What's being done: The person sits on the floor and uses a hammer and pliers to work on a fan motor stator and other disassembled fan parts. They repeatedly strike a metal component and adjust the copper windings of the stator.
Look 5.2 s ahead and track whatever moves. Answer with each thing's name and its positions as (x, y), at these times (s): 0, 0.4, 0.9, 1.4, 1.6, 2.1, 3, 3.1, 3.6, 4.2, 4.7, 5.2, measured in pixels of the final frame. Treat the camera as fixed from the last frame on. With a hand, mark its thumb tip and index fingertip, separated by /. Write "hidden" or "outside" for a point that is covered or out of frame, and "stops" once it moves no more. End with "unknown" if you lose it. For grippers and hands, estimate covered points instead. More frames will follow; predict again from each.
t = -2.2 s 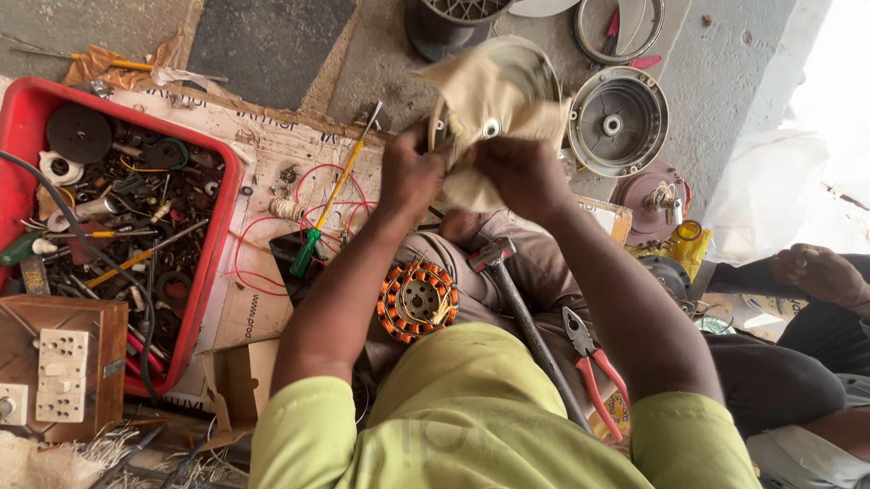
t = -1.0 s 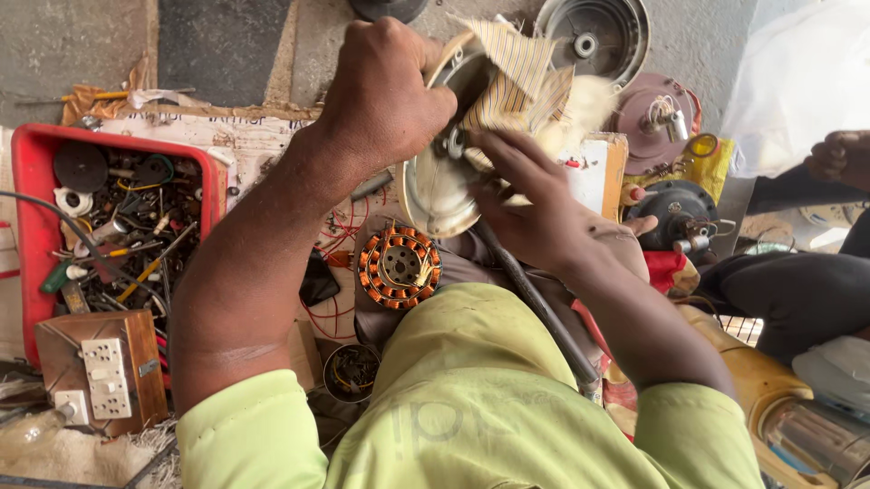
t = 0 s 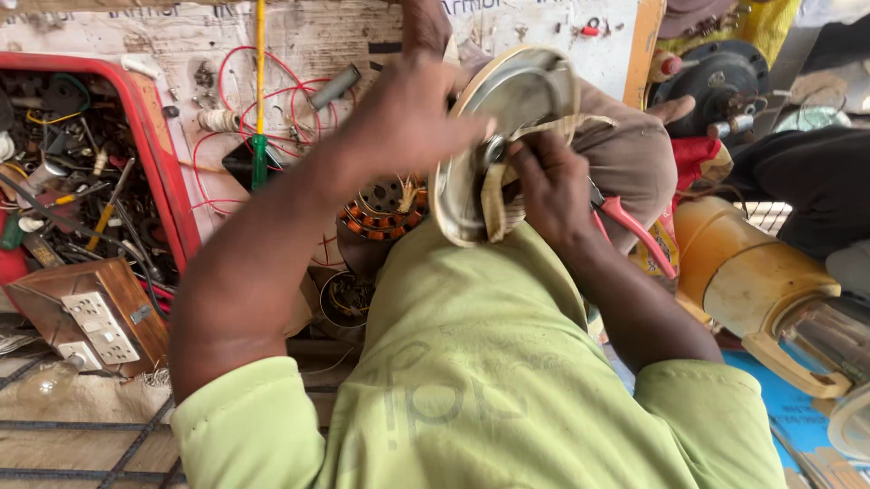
cream round fan motor cover: (503, 144) (512, 140) (584, 25) (627, 41) (605, 42) (568, 129) (606, 149) (587, 120) (536, 49) (421, 127) (462, 199) (474, 147)
striped beige cloth rag: (523, 170) (525, 173) (531, 113) (556, 104) (632, 58) (732, 214) (608, 269) (599, 224) (547, 128) (478, 115) (540, 155) (518, 138)
left hand: (484, 125)/(478, 103) (457, 157)/(465, 96) (492, 94)/outside (484, 85)/outside (495, 94)/outside (493, 46)/outside (442, 184)/(454, 115) (424, 258)/(439, 211) (504, 195)/(500, 59) (379, 170)/(381, 139) (444, 177)/(436, 161) (473, 106)/(451, 100)
right hand: (509, 144)/(505, 143) (512, 165)/(503, 146) (525, 141)/(533, 46) (497, 157)/(536, 63) (487, 156)/(521, 79) (631, 103)/(605, 38) (636, 101)/(591, 62) (629, 117)/(582, 81) (547, 153)/(495, 146) (529, 154)/(520, 125) (466, 202)/(472, 146) (460, 162)/(459, 144)

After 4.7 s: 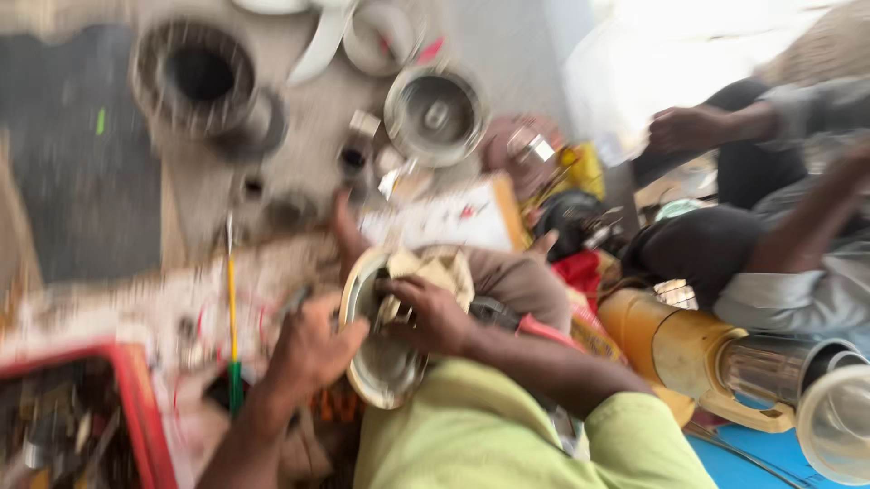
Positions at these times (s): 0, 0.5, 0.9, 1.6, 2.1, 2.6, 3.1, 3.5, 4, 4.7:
cream round fan motor cover: (383, 329) (383, 289) (383, 258) (363, 228) (353, 219) (353, 226) (358, 218) (364, 227) (376, 209) (356, 217)
striped beige cloth rag: (435, 278) (421, 271) (403, 304) (403, 284) (396, 280) (387, 285) (410, 272) (405, 287) (406, 303) (413, 294)
left hand: (363, 317)/(356, 308) (370, 263)/(358, 263) (369, 281)/(359, 241) (346, 253)/(345, 206) (345, 214)/(351, 201) (339, 210)/(336, 207) (347, 206)/(356, 191) (381, 222)/(357, 177) (390, 224)/(368, 198) (380, 202)/(359, 176)
right hand: (393, 331)/(384, 289) (384, 303)/(379, 290) (387, 280)/(382, 271) (353, 260)/(349, 253) (342, 251)/(340, 253) (359, 247)/(360, 239) (341, 246)/(352, 234) (357, 242)/(349, 238) (360, 259)/(354, 250) (378, 262)/(375, 254)

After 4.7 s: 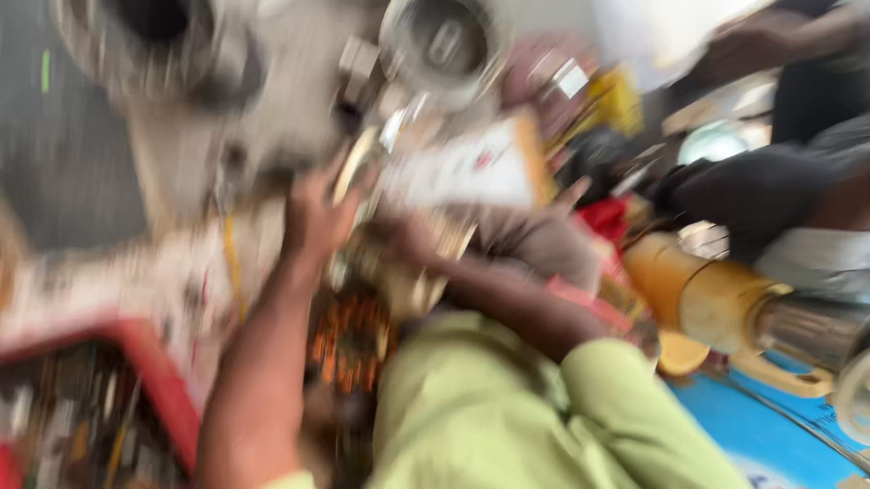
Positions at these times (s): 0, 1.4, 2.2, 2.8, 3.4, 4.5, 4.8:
cream round fan motor cover: (353, 183) (383, 195) (399, 191) (383, 207) (383, 193) (352, 211) (297, 208)
striped beige cloth rag: (424, 258) (412, 260) (418, 256) (416, 261) (420, 241) (408, 245) (426, 225)
left hand: (380, 167)/(354, 131) (408, 185)/(381, 142) (420, 215)/(388, 163) (387, 219)/(370, 183) (401, 206)/(367, 172) (358, 205)/(331, 170) (264, 236)/(251, 187)
right hand: (384, 223)/(380, 215) (353, 217)/(352, 215) (372, 206)/(374, 223) (352, 212)/(341, 233) (362, 217)/(349, 230) (407, 201)/(399, 212) (465, 199)/(467, 177)

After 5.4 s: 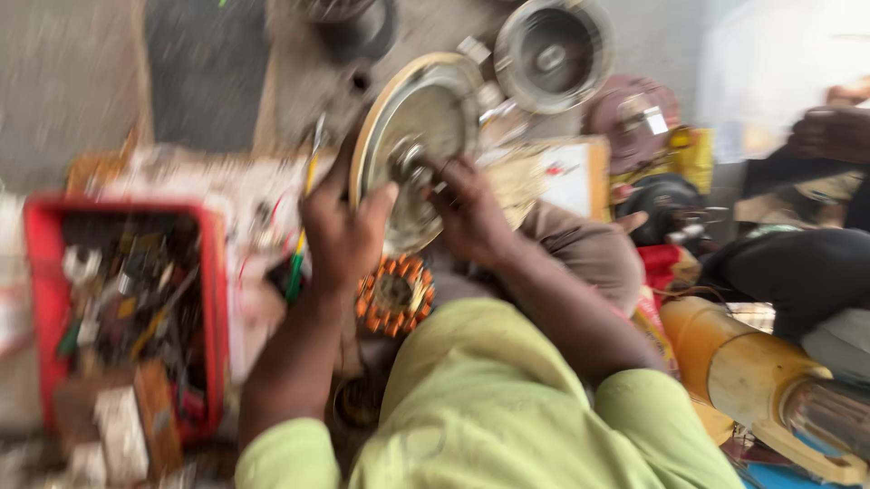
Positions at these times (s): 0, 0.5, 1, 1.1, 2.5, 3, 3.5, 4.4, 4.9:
cream round fan motor cover: (415, 153) (450, 214) (459, 228) (461, 236) (421, 212) (453, 233) (478, 216) (621, 171) (638, 174)
left hand: (387, 188)/(363, 122) (455, 276)/(447, 158) (402, 153)/(408, 178) (356, 151)/(366, 171) (376, 210)/(404, 202) (460, 308)/(403, 168) (436, 186)/(443, 167) (358, 266)/(358, 256) (366, 269)/(367, 257)
right hand: (427, 195)/(416, 165) (443, 229)/(429, 215) (469, 233)/(453, 221) (469, 238)/(452, 225) (449, 202)/(443, 193) (455, 241)/(465, 202) (478, 228)/(485, 195) (628, 168)/(651, 112) (664, 150)/(674, 105)

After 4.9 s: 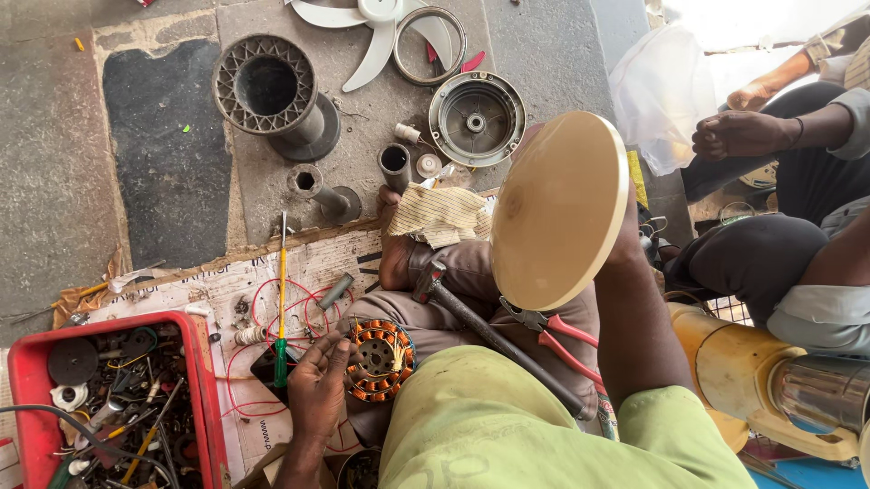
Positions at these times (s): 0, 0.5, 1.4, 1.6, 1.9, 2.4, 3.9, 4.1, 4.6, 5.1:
cream round fan motor cover: (559, 212) (561, 215) (558, 214) (558, 214) (557, 216) (556, 215) (543, 223) (501, 258) (455, 307) (432, 260)
left hand: (344, 345)/(344, 334) (348, 348)/(344, 336) (352, 348)/(350, 336) (353, 348)/(351, 337) (352, 349)/(351, 337) (355, 349)/(352, 337) (413, 349)/(382, 289) (466, 381)/(454, 261) (449, 324)/(429, 266) (366, 227)/(380, 226)
right hand: (572, 189)/(571, 151) (566, 186)/(569, 146) (556, 183)/(562, 143) (555, 182)/(562, 141) (554, 179)/(563, 138) (550, 178)/(559, 137) (524, 198)/(533, 156) (483, 241)/(485, 203) (478, 306)/(467, 271) (441, 265)/(438, 234)

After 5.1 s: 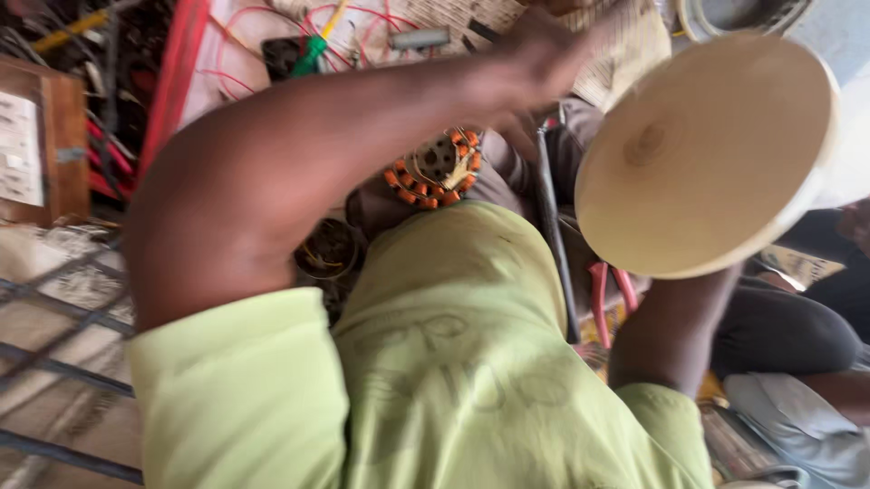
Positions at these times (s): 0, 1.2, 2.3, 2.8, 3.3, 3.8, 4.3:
cream round fan motor cover: (704, 156) outside outside stops
slim flanged metal pipe stand: outside outside (707, 62) (650, 121) outside outside outside
short metal motor shaft: hidden hidden outside outside (276, 8) (333, 21) outside
red-handled pliers: (609, 288) (609, 288) (609, 288) (609, 288) (609, 288) (609, 288) (652, 257)
left hand: (640, 14)/(606, 25) outside outside outside (226, 29)/(225, 26) (276, 57)/(274, 52) outside
right hand: (660, 159)/(702, 120) outside (741, 101)/(828, 13) (688, 170)/(757, 92) outside (743, 168)/(747, 157) (636, 301)/(676, 258)

